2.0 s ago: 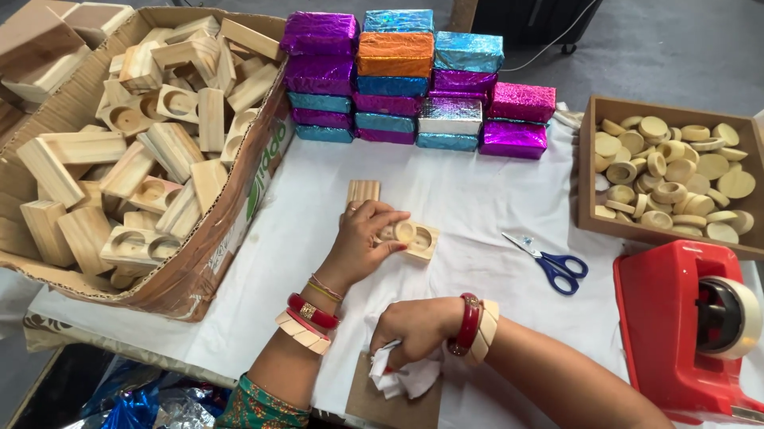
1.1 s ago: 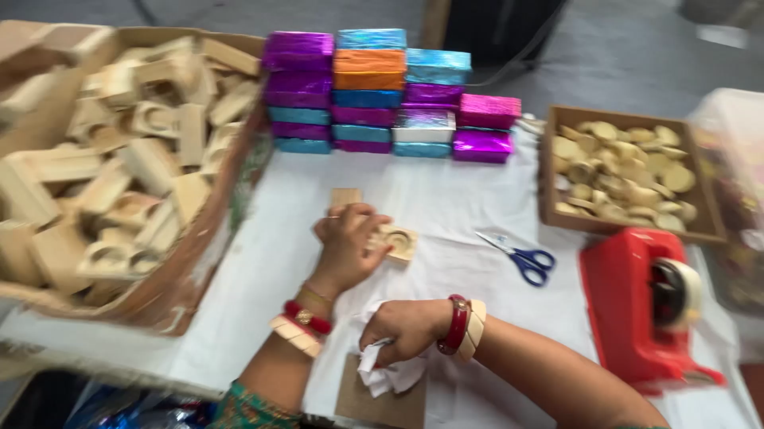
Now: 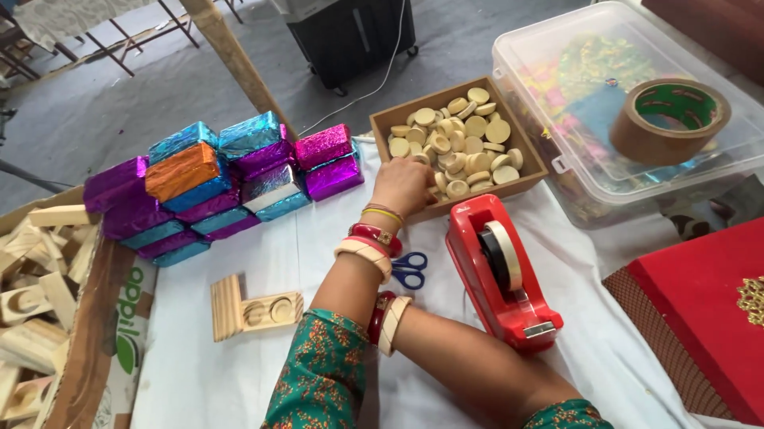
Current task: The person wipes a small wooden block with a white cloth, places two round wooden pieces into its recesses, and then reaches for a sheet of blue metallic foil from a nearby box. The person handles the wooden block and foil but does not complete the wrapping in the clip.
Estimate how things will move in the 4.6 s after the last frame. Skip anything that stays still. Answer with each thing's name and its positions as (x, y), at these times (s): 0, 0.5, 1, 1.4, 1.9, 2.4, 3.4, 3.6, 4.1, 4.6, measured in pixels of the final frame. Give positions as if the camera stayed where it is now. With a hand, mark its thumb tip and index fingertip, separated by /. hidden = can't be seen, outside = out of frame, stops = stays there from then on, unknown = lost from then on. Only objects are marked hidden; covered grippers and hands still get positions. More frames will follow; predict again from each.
white cloth: (347, 359) (349, 356) (352, 353) (340, 339) (315, 355) (317, 356) (306, 359) (294, 364) (331, 345) (317, 356)
round wooden piece: hidden hidden (374, 179) (266, 283) (299, 302) (286, 309) hidden hidden (319, 296) (308, 293)
left hand: (433, 197)/(428, 187) (444, 193)/(436, 190) (378, 193)/(382, 170) (256, 289)/(263, 260) (287, 308)/(304, 291) (288, 322)/(283, 295) (294, 298)/(291, 275) (281, 298)/(289, 273) (304, 305)/(308, 280) (305, 300)/(311, 284)
right hand: (340, 351)/(330, 337) (357, 351)/(340, 346) (313, 345)/(301, 324) (319, 291)/(318, 276) (301, 306)/(294, 302) (304, 304)/(296, 296) (300, 297)/(285, 287) (294, 310)/(268, 288) (323, 269)/(312, 267) (301, 288)/(290, 279)

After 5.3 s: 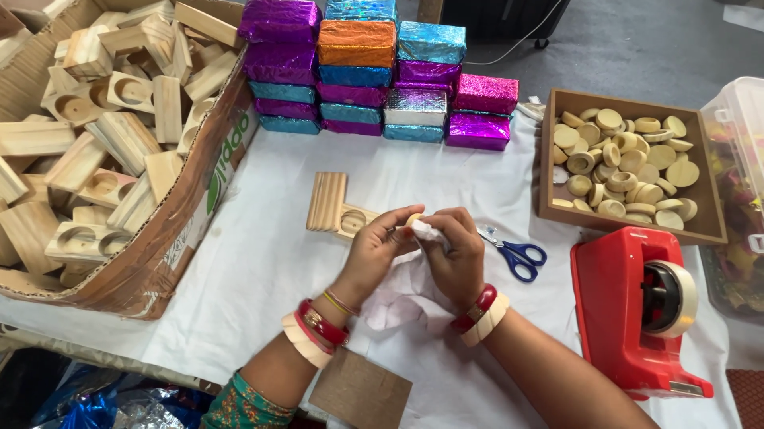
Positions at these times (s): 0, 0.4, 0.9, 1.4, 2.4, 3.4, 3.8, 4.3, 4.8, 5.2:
white cloth: (406, 298) (421, 282) (420, 296) (409, 334) (410, 335) (391, 315) stops
wooden block with two recesses and swivel lid: (343, 212) (343, 212) (343, 212) (343, 212) (366, 226) (371, 228) (376, 236) (377, 236) (364, 236) (364, 236)
round wooden piece: (414, 220) (417, 223) (407, 228) (357, 223) (361, 225) hidden hidden hidden hidden hidden
left hand: (412, 228)/(419, 206) (411, 231)/(421, 217) (409, 242)/(421, 216) (359, 239)/(357, 212) (349, 207)/(330, 186) (372, 238)/(366, 200) (376, 262)/(379, 215) (374, 254)/(378, 210) (306, 183)/(307, 179) (116, 336)/(106, 329)
right hand: (427, 229)/(429, 219) (431, 233)/(422, 230) (431, 249)/(420, 245) (399, 317)/(389, 304) (402, 316)/(392, 305) (392, 259)/(406, 231) (394, 259)/(406, 236) (397, 283)/(412, 279) (340, 395)/(329, 360) (385, 306)/(387, 303)

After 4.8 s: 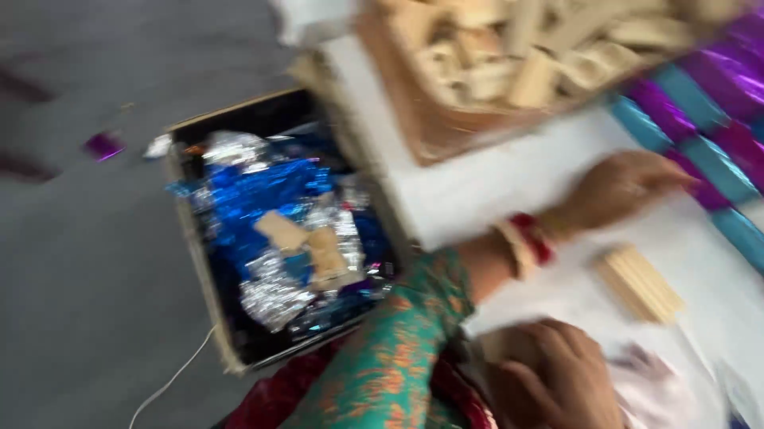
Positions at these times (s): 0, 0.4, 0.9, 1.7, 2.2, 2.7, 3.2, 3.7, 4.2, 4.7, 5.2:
blue foil sheet with silver back: hidden hidden hidden hidden hidden (324, 253) (312, 212) (381, 269) (512, 265) (556, 281) (566, 311)
pink foil strip with silver back: hidden hidden hidden hidden hidden (343, 225) (286, 286) (333, 323) (368, 274) (231, 171) (218, 238)
left hand: (686, 191)/(681, 186) (453, 162)/(453, 151) (358, 194)/(342, 174) (401, 278)/(408, 274) (379, 255)/(386, 242) (307, 198)/(325, 190) (325, 207)/(343, 205) (400, 246)/(422, 235) (366, 189)/(390, 181) (464, 234)/(472, 202) (505, 244)/(509, 226)
right hand: (516, 364)/(527, 330) (585, 336)/(581, 333) (569, 336)/(563, 338) (573, 334)/(572, 332) (573, 334)/(573, 332) (576, 333)/(576, 329) (581, 330)/(582, 326) (557, 347)/(584, 320) (583, 324)/(580, 315) (620, 315)/(612, 309) (640, 344)/(634, 315)

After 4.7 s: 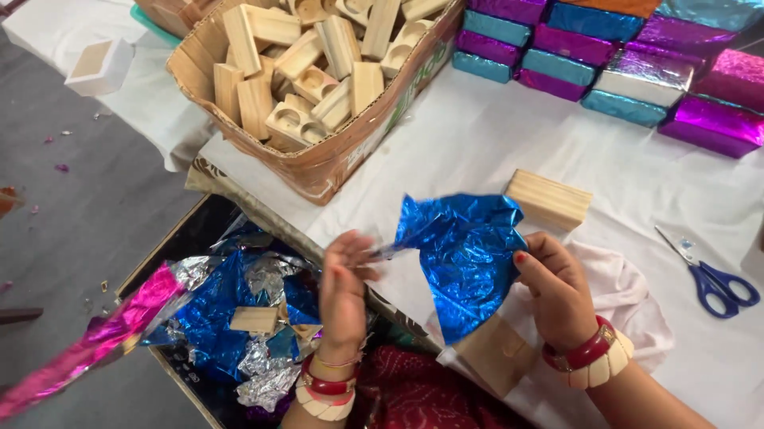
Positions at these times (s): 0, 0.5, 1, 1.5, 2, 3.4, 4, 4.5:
white cloth: (621, 298) (621, 298) (621, 298) (621, 298) (621, 298) (621, 298) (621, 298) (632, 283)
blue foil sheet with silver back: (460, 256) (470, 281) (476, 263) (480, 287) (487, 269) (508, 259) (492, 253) (483, 241)
pink foil strip with silver back: (101, 336) (115, 399) hidden hidden hidden hidden hidden hidden
left hand: (343, 269)/(353, 231) (393, 253)/(392, 235) (395, 237)/(394, 230) (379, 222)/(385, 220) (397, 226)/(392, 220) (489, 279)/(498, 225) (476, 307)/(483, 211) (470, 300)/(463, 201)
right hand: (522, 256)/(515, 254) (541, 275)/(522, 253) (546, 245)/(547, 233) (555, 261)/(550, 216) (571, 226)/(556, 226) (576, 245)/(572, 227) (576, 240)/(589, 216) (524, 290)/(521, 277)

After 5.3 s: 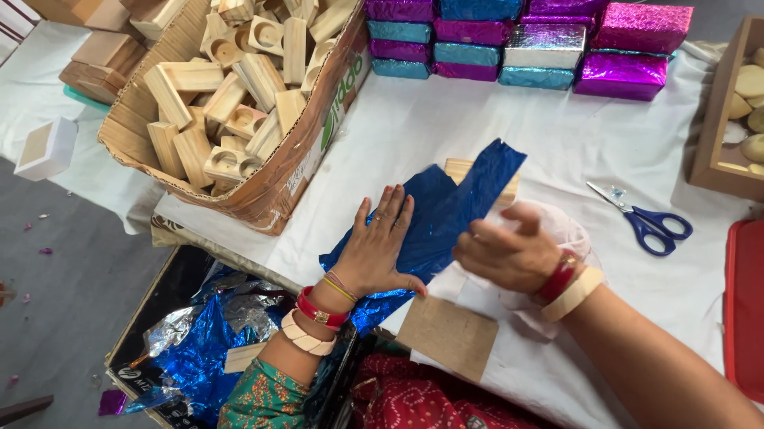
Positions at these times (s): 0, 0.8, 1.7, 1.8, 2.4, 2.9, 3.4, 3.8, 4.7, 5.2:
blue foil sheet with silver back: (436, 220) (506, 204) (382, 273) (394, 267) (432, 237) (238, 283) (181, 346) (241, 332) (164, 345) (164, 345)
left hand: (427, 292)/(407, 196) (436, 267)/(448, 214) (367, 211)/(439, 205) (375, 209)/(438, 205) (377, 228)/(385, 224) (214, 308)/(206, 303) (189, 368)/(165, 364) (271, 331)/(256, 334) (265, 300)/(264, 292) (288, 311)/(291, 307)
right hand: (464, 252)/(457, 254) (495, 222)/(501, 211) (497, 264)/(474, 229) (474, 275)/(454, 237) (490, 211)/(489, 209) (476, 229)/(476, 231) (479, 232)/(482, 234) (490, 237)/(493, 240) (490, 244)/(493, 244) (482, 246)/(480, 245)

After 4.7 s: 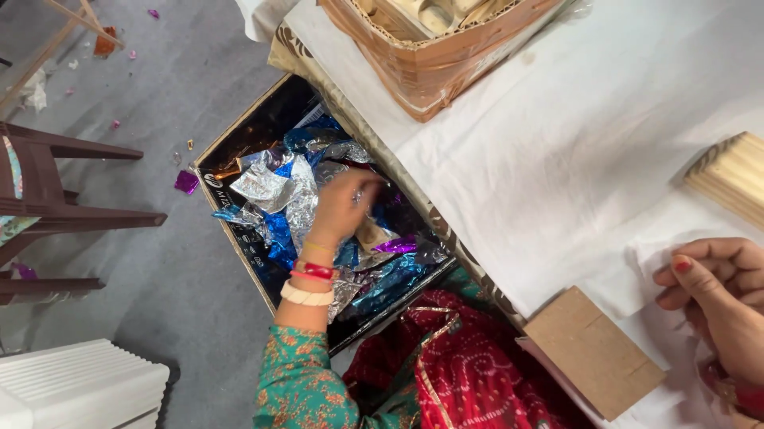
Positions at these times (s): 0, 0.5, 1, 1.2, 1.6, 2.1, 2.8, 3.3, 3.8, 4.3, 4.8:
crumpled silver foil piece: hidden hidden hidden hidden (337, 168) (333, 162) (340, 172) (330, 174) (364, 202) (344, 184) (353, 187)
left hand: (365, 183)/(366, 174) (364, 197)/(367, 193) (373, 197)/(383, 191) (375, 196)/(378, 191) (370, 194)/(383, 186) (372, 194)/(376, 189) (374, 196)/(385, 187) (363, 189)/(368, 184) (379, 192)/(361, 188) (386, 185)/(364, 182) (336, 176)/(341, 184)
right hand: (685, 258)/(682, 257) (685, 259)/(677, 255) (676, 258)/(670, 253) (674, 267)/(668, 261) (677, 265)/(672, 260) (686, 255)/(677, 270) (684, 258)/(682, 257) (684, 263)/(680, 261) (682, 264)/(680, 262) (685, 265)/(682, 264) (703, 258)/(699, 258)

